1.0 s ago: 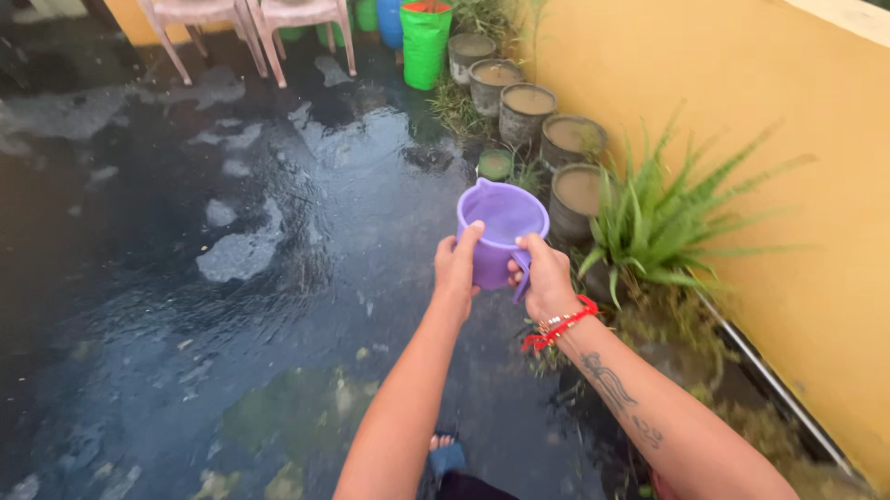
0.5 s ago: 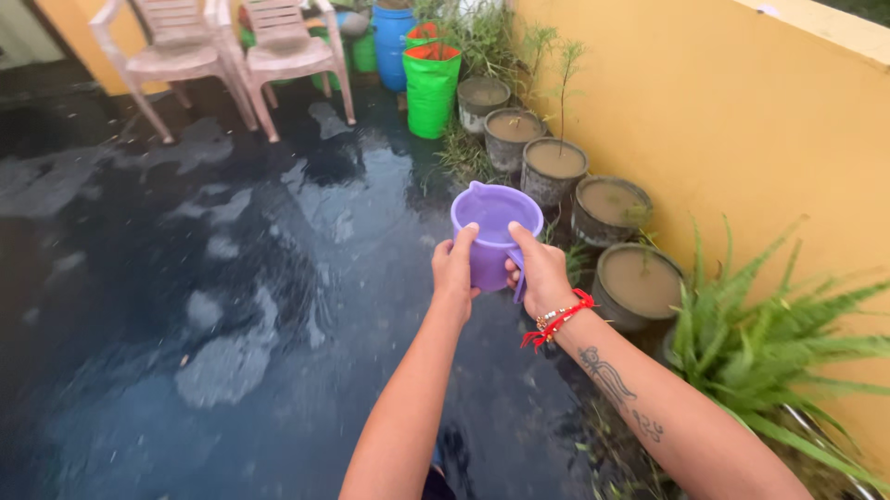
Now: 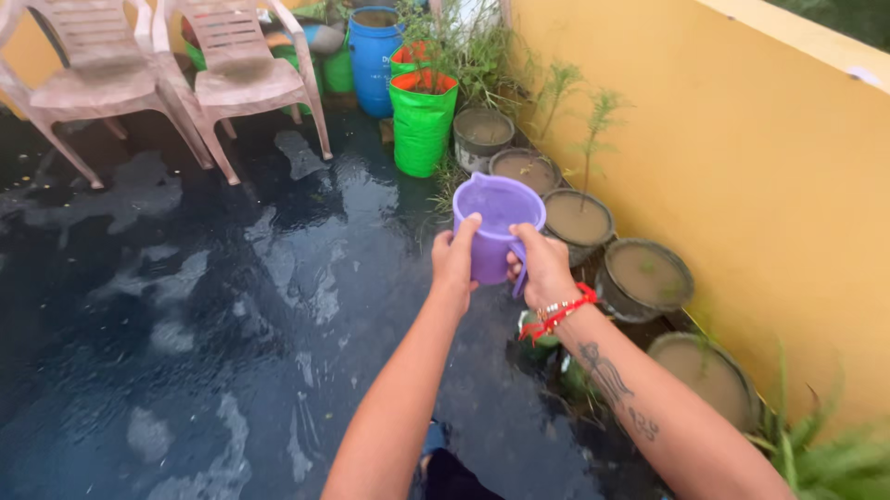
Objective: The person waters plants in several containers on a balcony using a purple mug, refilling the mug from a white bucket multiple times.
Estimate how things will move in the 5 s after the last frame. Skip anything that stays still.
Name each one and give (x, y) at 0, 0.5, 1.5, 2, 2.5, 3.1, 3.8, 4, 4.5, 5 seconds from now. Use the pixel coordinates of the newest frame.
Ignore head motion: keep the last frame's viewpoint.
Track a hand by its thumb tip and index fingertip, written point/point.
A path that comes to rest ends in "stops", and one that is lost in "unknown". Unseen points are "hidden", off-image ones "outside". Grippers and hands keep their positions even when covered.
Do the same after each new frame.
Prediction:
purple plastic mug: (498, 231) (457, 104) outside outside outside outside outside outside outside outside
left hand: (474, 219)/(460, 230) (435, 90)/(426, 117) outside outside outside outside outside outside outside outside
right hand: (515, 227)/(516, 241) (469, 101)/(469, 113) outside outside outside outside outside outside outside outside

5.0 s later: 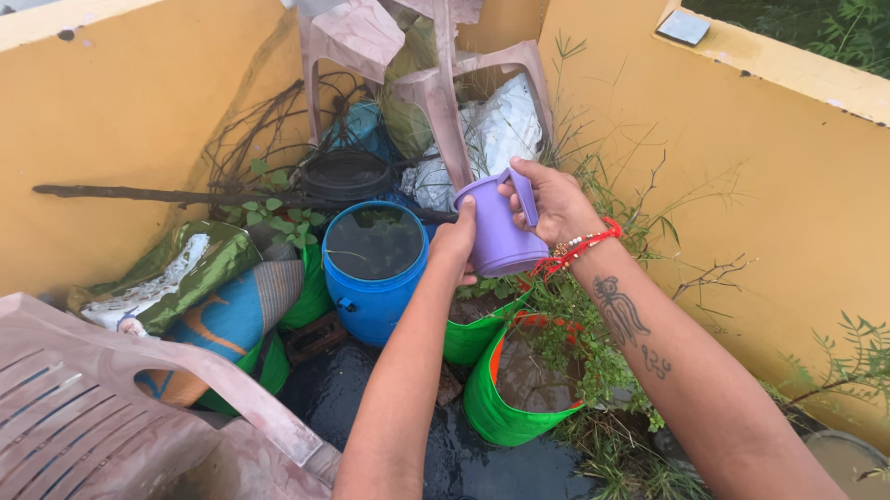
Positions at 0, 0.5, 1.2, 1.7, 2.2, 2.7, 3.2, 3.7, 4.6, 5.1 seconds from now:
purple plastic mug: (499, 225) (504, 231) (510, 229) (513, 232) (510, 233) (614, 240) (834, 497) outside hidden hidden
left hand: (470, 198)/(471, 237) (471, 205)/(473, 243) (476, 208)/(485, 246) (477, 216)/(489, 245) (474, 219)/(477, 247) (414, 190)/(442, 206) (573, 380)/(541, 360) (719, 413)/(708, 406) unknown
right hand: (516, 161)/(514, 175) (512, 163)/(510, 178) (506, 158)/(506, 171) (503, 166)/(502, 179) (513, 171)/(511, 189) (694, 186)/(661, 208) (692, 458)/(722, 484) outside unknown

